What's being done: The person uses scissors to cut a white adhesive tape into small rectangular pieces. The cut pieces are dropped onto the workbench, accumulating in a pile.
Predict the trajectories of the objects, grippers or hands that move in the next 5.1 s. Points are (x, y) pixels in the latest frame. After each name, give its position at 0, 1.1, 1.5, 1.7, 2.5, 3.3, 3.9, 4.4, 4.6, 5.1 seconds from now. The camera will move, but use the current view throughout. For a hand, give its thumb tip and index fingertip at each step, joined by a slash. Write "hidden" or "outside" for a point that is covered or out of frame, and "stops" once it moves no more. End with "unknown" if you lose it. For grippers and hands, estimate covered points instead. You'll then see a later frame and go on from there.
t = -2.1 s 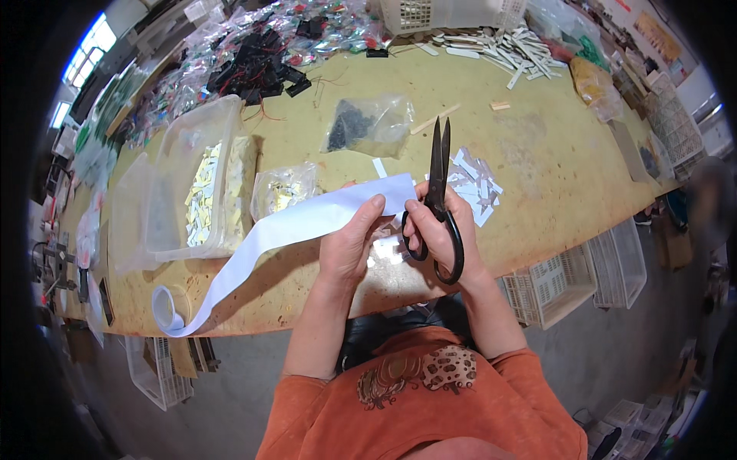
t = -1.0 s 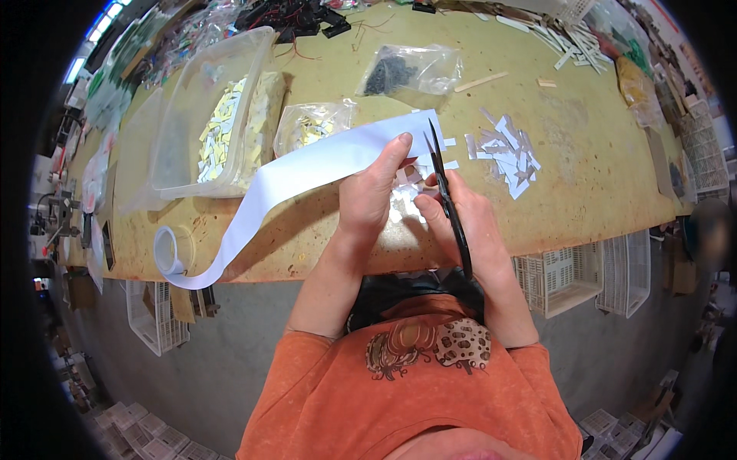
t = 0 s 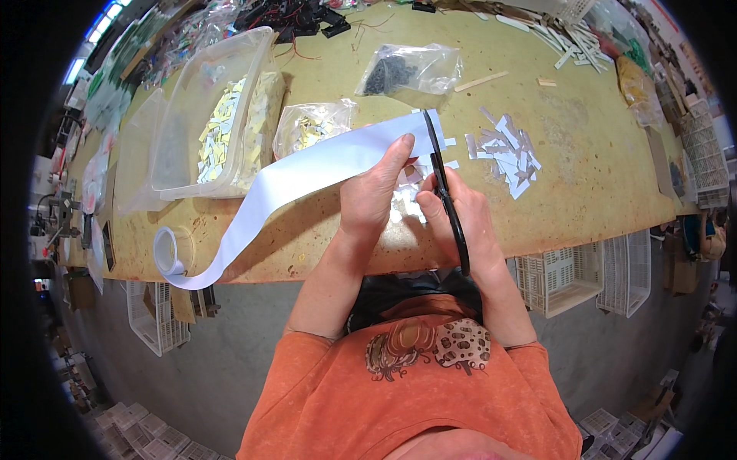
black scissors: (444, 193) (437, 192) (437, 193) (437, 193) (436, 191) (482, 140) (444, 189) (454, 187) (440, 190) (463, 181)
left hand: (404, 138)/(405, 130) (399, 135)/(402, 126) (402, 136)/(405, 129) (402, 137)/(406, 130) (404, 133)/(408, 129) (411, 140)/(419, 133) (400, 137)/(404, 130) (403, 132)/(414, 128) (416, 148)/(431, 142) (409, 138)/(412, 126)
right hand: (406, 196)/(431, 186) (405, 198)/(428, 187) (399, 201)/(427, 186) (397, 201)/(427, 187) (399, 195)/(425, 192) (452, 135)/(453, 137) (421, 193)/(431, 185) (494, 159)/(419, 199) (471, 171)/(412, 206) (498, 158)/(425, 186)

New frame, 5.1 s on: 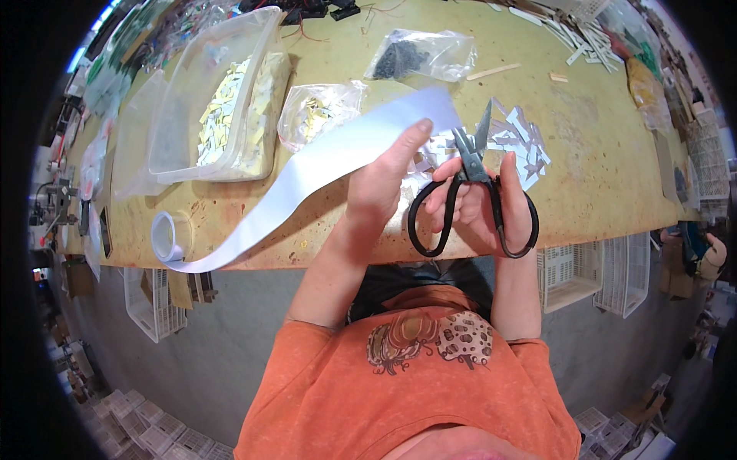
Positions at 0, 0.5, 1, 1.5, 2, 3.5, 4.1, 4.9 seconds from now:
black scissors: (476, 171) (474, 169) (484, 171) (463, 177) (454, 183) (463, 168) (454, 181) (451, 183)
white tape roll with unwound strip: (309, 168) (305, 173) (307, 167) (304, 163) (303, 164) (304, 158) (311, 150) (305, 160)
left hand: (422, 124)/(424, 112) (412, 123)/(416, 114) (425, 126)/(432, 122) (420, 124)/(429, 123) (421, 130)/(427, 122) (406, 118)/(407, 113) (434, 137)/(439, 126) (416, 122)/(411, 125)
right hand: (512, 150)/(436, 175) (482, 166)/(446, 171) (524, 149)/(445, 168) (440, 180)/(444, 174) (419, 188)/(439, 174) (446, 163)/(439, 180) (480, 160)/(423, 191) (419, 186)/(440, 176)

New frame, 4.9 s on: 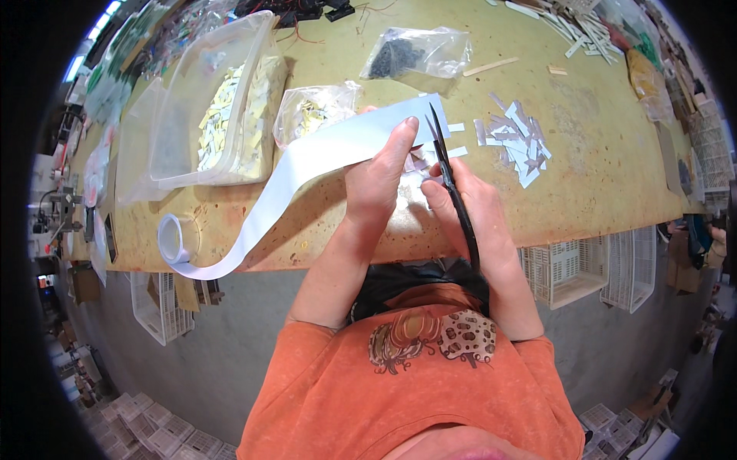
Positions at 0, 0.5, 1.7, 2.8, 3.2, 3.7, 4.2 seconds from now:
black scissors: (449, 181) (449, 180) (448, 168) (450, 173) (466, 167) (446, 182) (451, 180)
left hand: (411, 121)/(406, 124) (413, 120)/(409, 123) (409, 117)/(407, 118) (403, 118)/(398, 118) (402, 116)/(401, 104) (415, 123)/(414, 126) (405, 113)/(398, 119)
right hand: (416, 184)/(439, 173) (413, 185)/(438, 171) (425, 169)/(431, 166) (424, 177)/(436, 173) (499, 144)/(433, 180) (466, 167)/(424, 198) (442, 185)/(431, 189)

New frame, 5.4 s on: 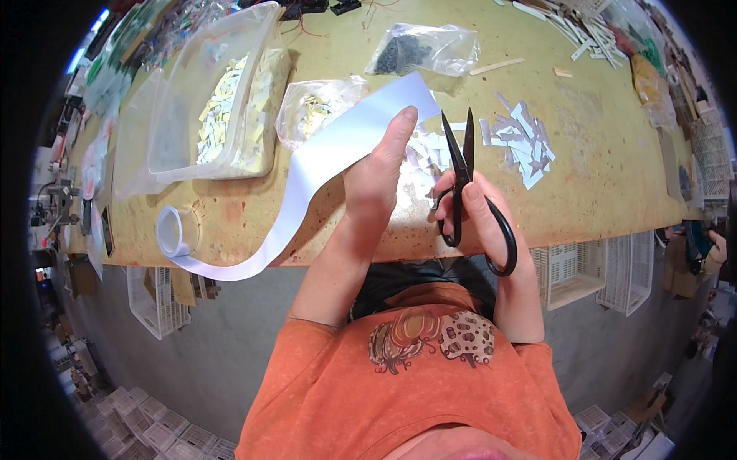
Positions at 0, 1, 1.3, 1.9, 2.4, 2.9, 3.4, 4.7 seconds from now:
black scissors: (464, 178) (453, 176) (453, 175) (455, 175) (462, 162) (454, 172) (462, 170) (452, 174)
white tape roll with unwound strip: (304, 171) (309, 166) (309, 166) (308, 159) (308, 161) (313, 162) (319, 161) (311, 169)
left hand: (407, 112)/(408, 103) (426, 128)/(435, 128) (427, 128)/(434, 127) (427, 125)/(427, 123) (402, 112)/(403, 107) (411, 116)/(407, 111) (426, 120)/(427, 117) (420, 124)/(422, 125)
right hand: (465, 181)/(438, 192) (417, 181)/(441, 165) (412, 186)/(443, 165) (415, 181)/(445, 172) (444, 159)/(441, 173) (429, 177)/(438, 172) (503, 148)/(428, 181) (417, 178)/(439, 168)

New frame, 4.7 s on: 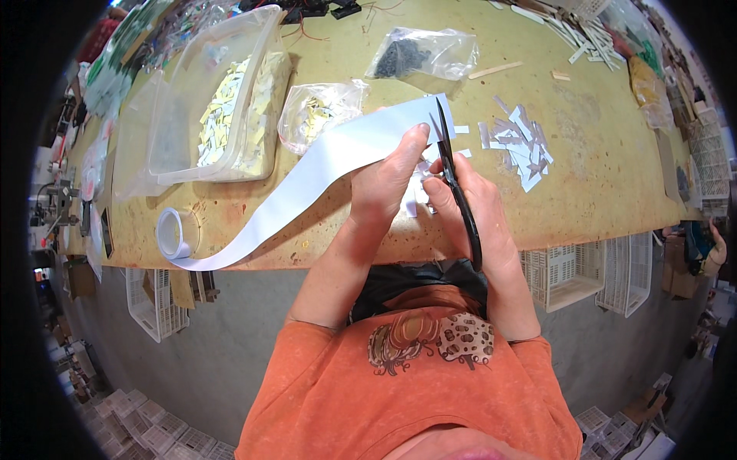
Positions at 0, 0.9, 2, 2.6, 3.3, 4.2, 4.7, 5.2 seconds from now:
black scissors: (451, 177) (453, 177) (472, 139) (447, 186) (450, 181) (450, 178) (448, 169) (479, 139)
left hand: (421, 128)/(422, 129) (423, 131)/(422, 131) (414, 120)/(413, 118) (412, 115)/(412, 113) (416, 123)/(412, 120) (420, 125)/(416, 122) (418, 123)/(412, 125) (429, 126)/(428, 124)
right hand: (417, 181)/(439, 171) (412, 185)/(443, 175) (477, 136)/(443, 151) (463, 178)/(424, 202) (418, 186)/(440, 177) (411, 186)/(443, 174) (427, 172)/(434, 180) (454, 136)/(449, 134)

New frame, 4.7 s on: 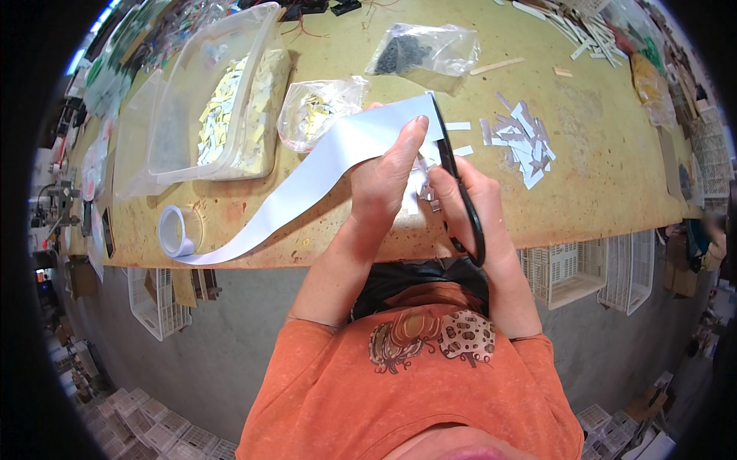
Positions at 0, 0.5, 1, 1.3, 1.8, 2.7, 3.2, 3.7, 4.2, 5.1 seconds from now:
black scissors: (449, 166) (481, 135) (455, 171) (450, 175) (450, 173) (452, 172) (470, 146) (476, 138) (452, 174) (440, 173)
left hand: (418, 119)/(413, 121) (430, 122)/(429, 120) (409, 114)/(405, 123) (412, 117)/(407, 124) (417, 120)/(413, 122) (417, 118)/(411, 121) (423, 122)/(419, 119) (409, 118)/(411, 105) (414, 117)/(412, 112) (408, 113)/(421, 115)
right hand: (429, 169)/(436, 177) (456, 132)/(451, 130) (434, 177)/(440, 176) (418, 181)/(441, 176) (414, 179)/(441, 173) (412, 181)/(441, 175) (444, 140)/(439, 138) (456, 131)/(447, 138) (421, 182)/(441, 171) (462, 161)/(414, 192)

